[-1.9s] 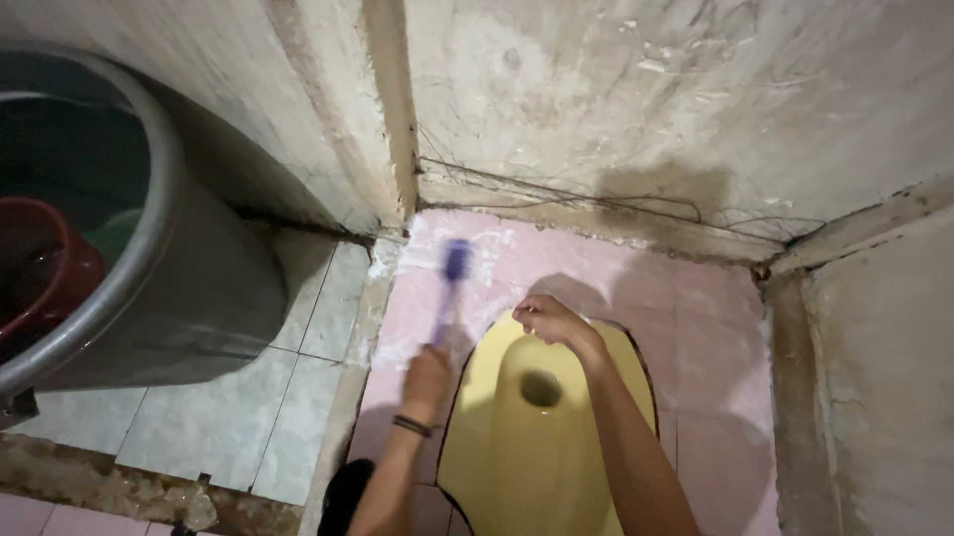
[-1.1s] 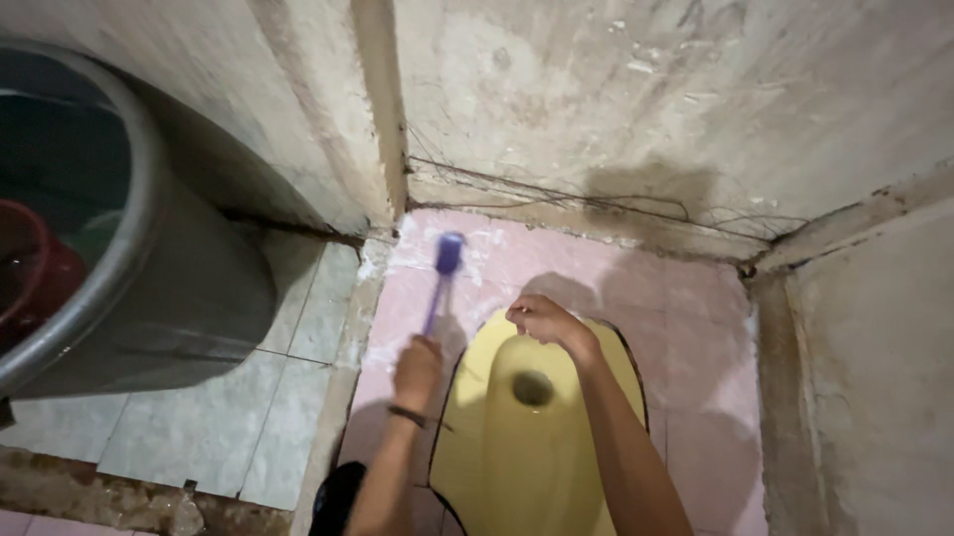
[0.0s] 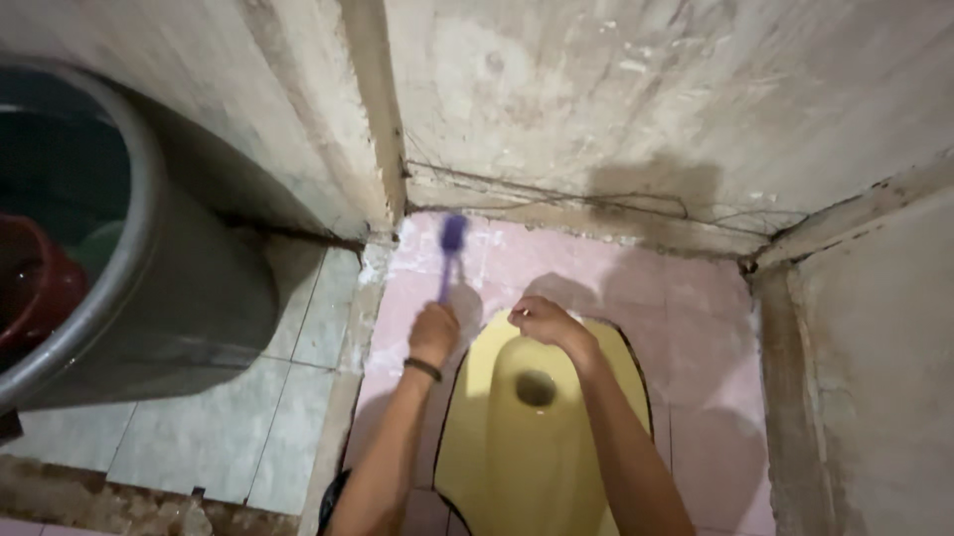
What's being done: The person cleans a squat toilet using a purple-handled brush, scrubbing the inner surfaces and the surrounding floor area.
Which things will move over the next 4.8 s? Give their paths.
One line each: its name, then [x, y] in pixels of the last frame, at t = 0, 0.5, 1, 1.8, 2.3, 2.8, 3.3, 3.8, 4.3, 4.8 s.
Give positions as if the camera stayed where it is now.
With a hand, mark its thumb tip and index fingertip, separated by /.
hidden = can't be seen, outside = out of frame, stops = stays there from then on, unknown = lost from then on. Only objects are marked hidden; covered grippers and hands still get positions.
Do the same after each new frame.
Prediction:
purple long-handled scrub brush: [447, 266] [455, 285] [474, 301] [459, 307] [427, 318] [391, 331] [380, 362] [377, 337] [390, 321] [389, 315]
left hand: [444, 304]/[435, 315] [448, 335]/[439, 345] [469, 351]/[457, 360] [459, 348]/[473, 357] [439, 323]/[446, 331] [423, 319]/[423, 327] [407, 316]/[412, 328] [401, 321]/[404, 316] stops
right hand: [511, 318]/[514, 319] [516, 323]/[520, 322] [517, 331]/[527, 335] [465, 329]/[460, 336] [459, 348]/[464, 351] [433, 352]/[434, 353] [430, 377]/[434, 377] [429, 360]/[435, 364] [434, 348]/[443, 349] [431, 341]/[434, 344]

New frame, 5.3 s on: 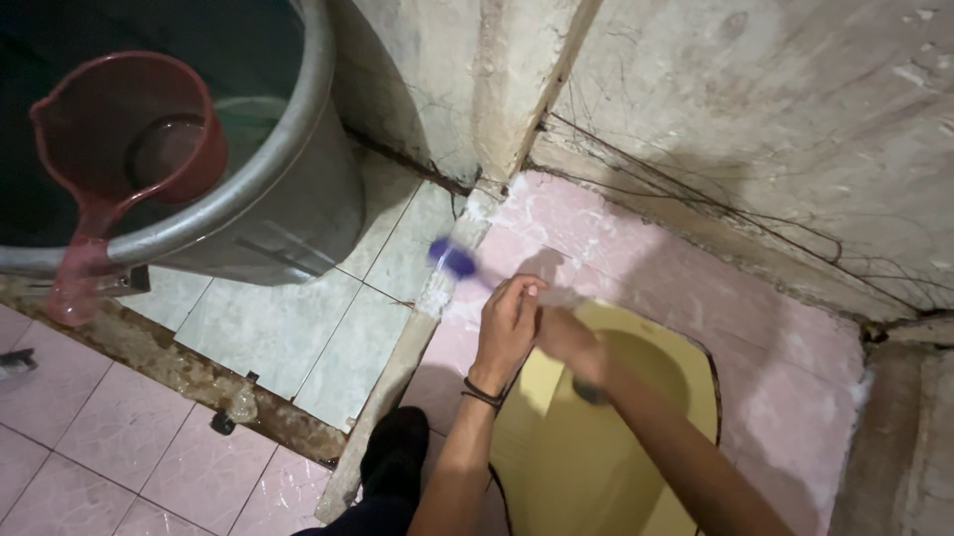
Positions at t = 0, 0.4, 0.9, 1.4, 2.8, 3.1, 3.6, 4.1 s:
purple long-handled scrub brush: [486, 278] [510, 244] [504, 261] [501, 259] [518, 247] [513, 293] [558, 295] [565, 332]
left hand: [531, 288]/[540, 284] [534, 289]/[544, 287] [539, 288]/[545, 287] [537, 286]/[545, 286] [537, 287]/[544, 286] [555, 307]/[562, 308] [589, 326]/[593, 322] [652, 356]/[658, 351]
right hand: [526, 321]/[525, 320] [537, 284]/[541, 283] [534, 299]/[528, 301] [533, 295]/[533, 296] [545, 286]/[550, 289] [563, 323]/[576, 333] [603, 337]/[612, 343] [632, 406]/[633, 406]

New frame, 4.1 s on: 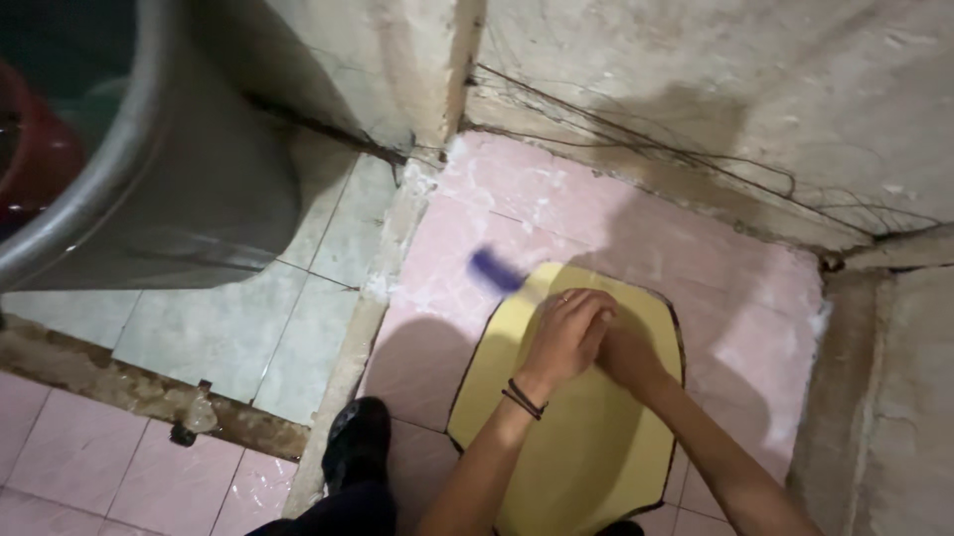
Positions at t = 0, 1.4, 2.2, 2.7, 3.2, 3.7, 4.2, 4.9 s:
purple long-handled scrub brush: [528, 293] [526, 332] [541, 280] [556, 262] [519, 287] [521, 296] [525, 270] [544, 252]
left hand: [605, 316]/[610, 309] [618, 319]/[623, 314] [599, 311]/[601, 308] [588, 301]/[593, 296] [571, 291]/[577, 286] [575, 295]/[585, 294] [572, 289]/[582, 287] [560, 285]/[568, 282]
right hand: [600, 359]/[602, 358] [608, 351]/[610, 359] [588, 336]/[595, 342] [580, 324]/[588, 332] [569, 340]/[577, 338] [586, 320]/[587, 317] [580, 325]/[583, 327] [572, 311]/[573, 317]

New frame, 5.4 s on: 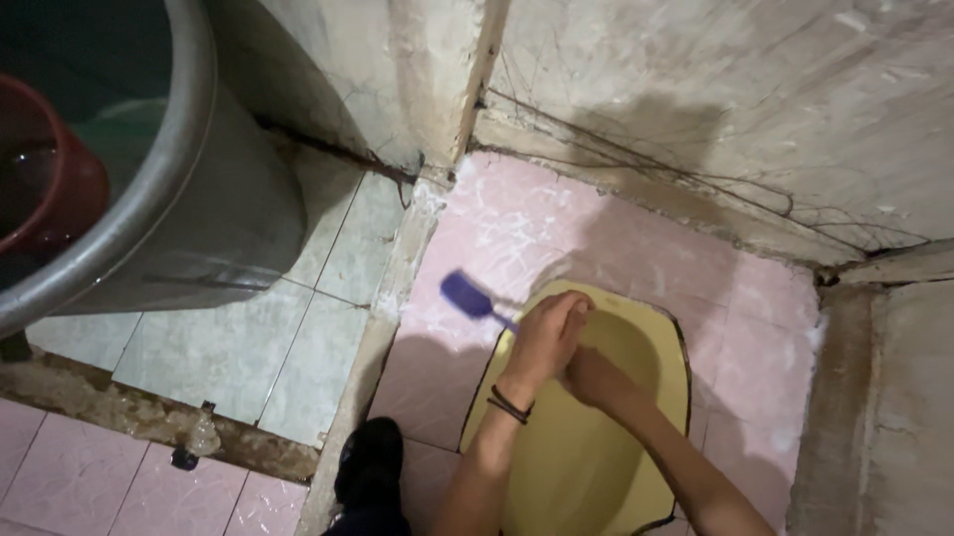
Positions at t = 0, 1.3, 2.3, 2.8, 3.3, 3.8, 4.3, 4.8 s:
purple long-handled scrub brush: [505, 322] [487, 292] [457, 303] [476, 326] [467, 293] [445, 291] [442, 293] [432, 259]
left hand: [581, 306]/[586, 304] [550, 293]/[552, 288] [506, 288]/[511, 290] [544, 327]/[528, 347] [533, 290]/[518, 308] [508, 290]/[497, 317] [506, 289]/[491, 313] [489, 258]/[477, 285]
right hand: [563, 359]/[566, 359] [528, 348]/[531, 344] [520, 346]/[511, 340] [561, 361]/[549, 359] [539, 334]/[535, 334] [514, 336]/[511, 330] [508, 336]/[508, 338] [516, 317]/[514, 323]

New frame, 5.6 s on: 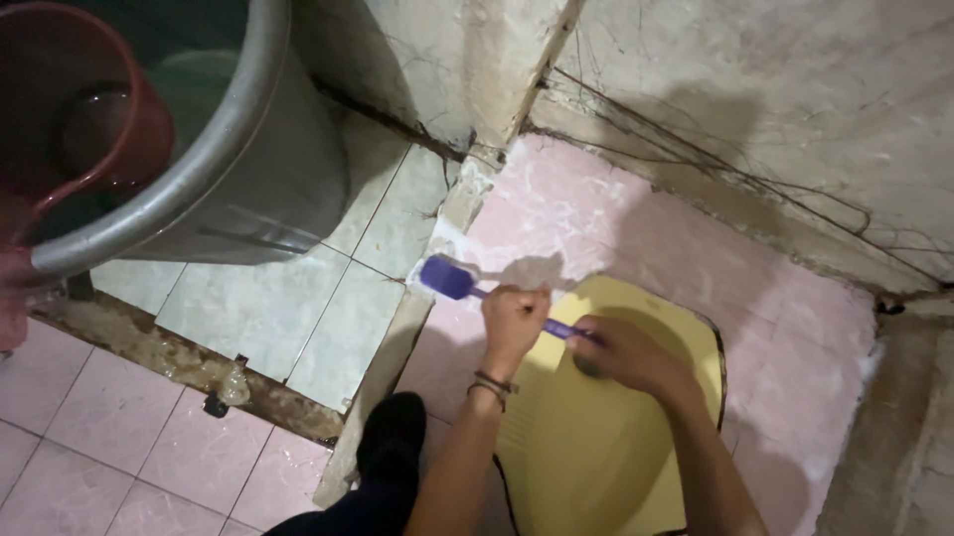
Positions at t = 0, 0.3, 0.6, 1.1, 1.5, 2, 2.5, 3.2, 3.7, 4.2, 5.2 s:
purple long-handled scrub brush: [483, 295] [489, 242] [473, 280] [474, 282] [493, 270] [505, 272] [504, 293] [513, 239] [554, 270] [555, 258] [503, 252]
left hand: [547, 291]/[538, 308] [545, 252]/[537, 269] [539, 277]/[523, 301] [538, 275]/[528, 298] [557, 272]/[543, 299] [572, 277]/[556, 296] [571, 294]/[562, 306] [568, 260]/[548, 274] [612, 293]/[594, 310] [618, 281]/[598, 295] [559, 270]/[543, 286]
right hand: [573, 344]/[578, 348] [554, 312]/[557, 314] [553, 333]/[564, 343] [551, 326]/[566, 335] [575, 319]/[586, 329] [586, 326]/[593, 330] [588, 342]/[594, 346] [560, 319]/[567, 321] [608, 352]/[608, 351] [601, 343]/[608, 345] [552, 325]/[569, 325]

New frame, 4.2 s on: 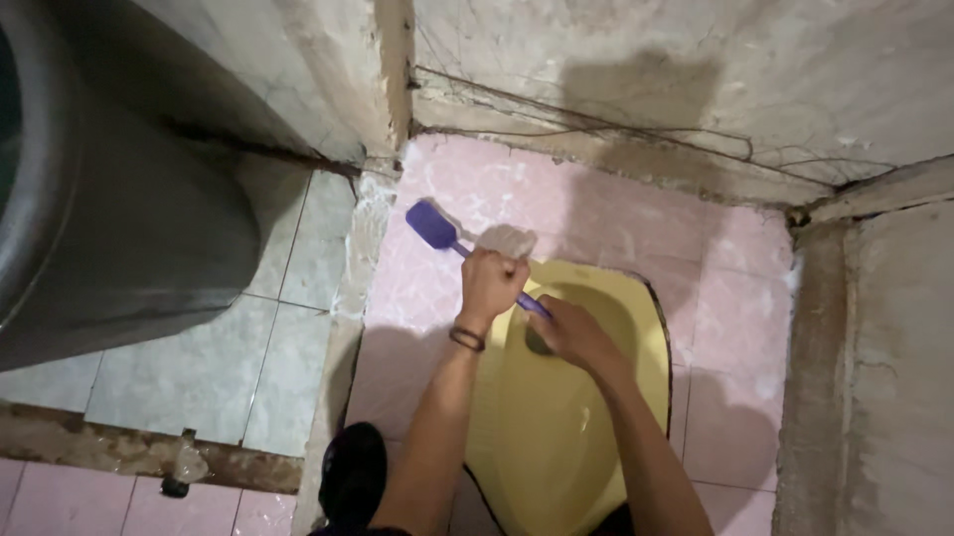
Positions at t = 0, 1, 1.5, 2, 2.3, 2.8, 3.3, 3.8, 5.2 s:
purple long-handled scrub brush: [465, 253] [411, 261] [467, 235] [477, 243] [547, 233] [586, 250] [606, 278] [599, 297] [657, 331]
left hand: [526, 260]/[514, 278] [470, 263]/[461, 283] [518, 254]/[506, 268] [523, 263]/[523, 276] [554, 240]/[546, 238] [511, 270]/[509, 270] [569, 286]/[567, 286] [590, 295]/[586, 297] [599, 328]/[592, 331]
right hand: [528, 322]/[538, 322] [474, 318]/[493, 314] [509, 306]/[525, 309] [519, 321]/[534, 323] [548, 291]/[555, 309] [565, 310]/[569, 320] [615, 348]/[606, 370] [586, 365]/[585, 387] [624, 384]/[608, 406]

